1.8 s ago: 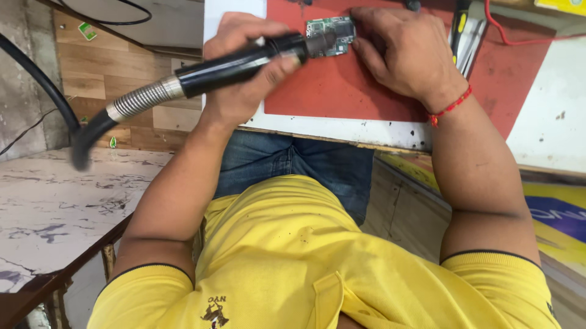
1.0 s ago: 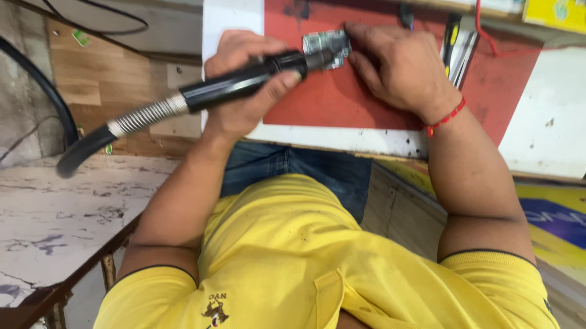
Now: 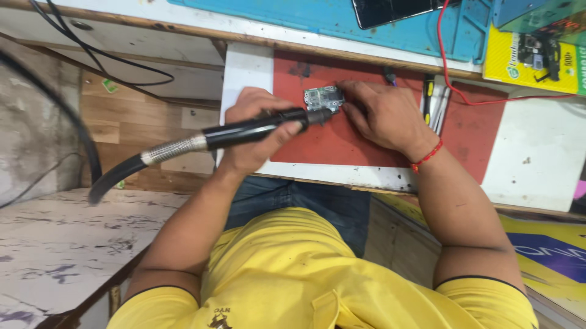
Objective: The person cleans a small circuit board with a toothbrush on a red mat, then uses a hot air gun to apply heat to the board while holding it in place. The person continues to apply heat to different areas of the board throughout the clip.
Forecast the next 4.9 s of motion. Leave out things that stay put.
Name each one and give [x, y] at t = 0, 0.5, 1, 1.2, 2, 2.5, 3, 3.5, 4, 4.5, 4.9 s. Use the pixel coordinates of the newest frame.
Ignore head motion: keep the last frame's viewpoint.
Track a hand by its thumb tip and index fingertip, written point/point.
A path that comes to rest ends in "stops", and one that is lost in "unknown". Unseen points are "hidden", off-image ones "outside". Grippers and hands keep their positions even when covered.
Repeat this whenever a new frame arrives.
black hot air gun: [256, 129] [259, 133] [257, 131] [251, 128] [235, 117] [247, 125] [247, 124] [246, 125] [245, 123] [248, 121] [244, 119]
left hand: [294, 122]/[285, 106] [294, 126]/[284, 106] [295, 126]/[285, 107] [290, 121]/[281, 103] [277, 106]/[271, 93] [291, 120]/[278, 101] [297, 124]/[282, 100] [296, 129]/[283, 108] [295, 127]/[280, 101] [296, 124]/[283, 99] [285, 112]/[272, 92]
right hand: [344, 106]/[339, 83] [345, 106]/[342, 84] [344, 107]/[342, 84] [344, 107]/[342, 85] [342, 110]/[340, 78] [343, 108]/[342, 86] [346, 119]/[342, 95] [348, 115]/[346, 94] [347, 108]/[346, 88] stops

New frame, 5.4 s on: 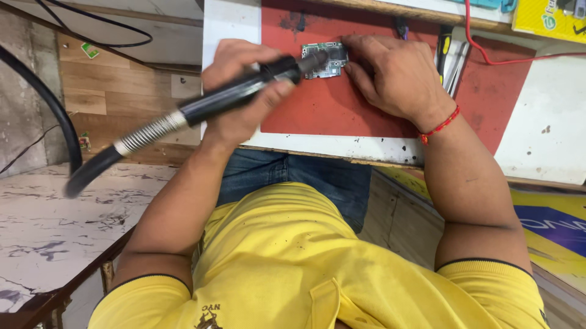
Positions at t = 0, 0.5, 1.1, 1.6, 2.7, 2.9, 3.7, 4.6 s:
black hot air gun: [240, 90] [232, 82] [244, 90] [230, 99] [215, 89] [223, 92] [226, 98] [233, 105]
left hand: [292, 87]/[275, 56] [278, 71]/[264, 49] [293, 87]/[277, 60] [279, 98]/[267, 68] [265, 82]/[253, 62] [269, 84]/[254, 63] [276, 88]/[260, 65] [280, 98]/[261, 68]
right hand: [348, 67]/[348, 39] [349, 70]/[345, 46] [351, 70]/[346, 39] [350, 75]/[349, 49] [345, 85]/[336, 51] [344, 79]/[331, 44] [345, 86]/[329, 46] [346, 70]/[339, 45]

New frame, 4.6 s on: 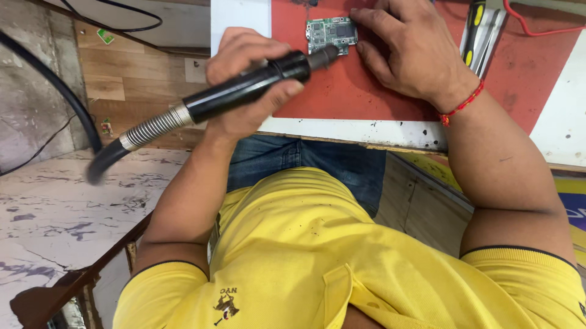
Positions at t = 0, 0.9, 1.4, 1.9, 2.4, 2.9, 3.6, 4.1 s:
black hot air gun: [247, 88] [241, 81] [252, 90] [246, 82] [253, 88] [247, 81] [240, 80] [241, 78]
right hand: [367, 46]/[360, 18] [358, 48]/[353, 20] [359, 49]/[354, 23] [357, 48]/[356, 17] [360, 43]/[357, 13] [361, 47]/[359, 19] [350, 53]/[346, 20] [352, 48]/[346, 17]

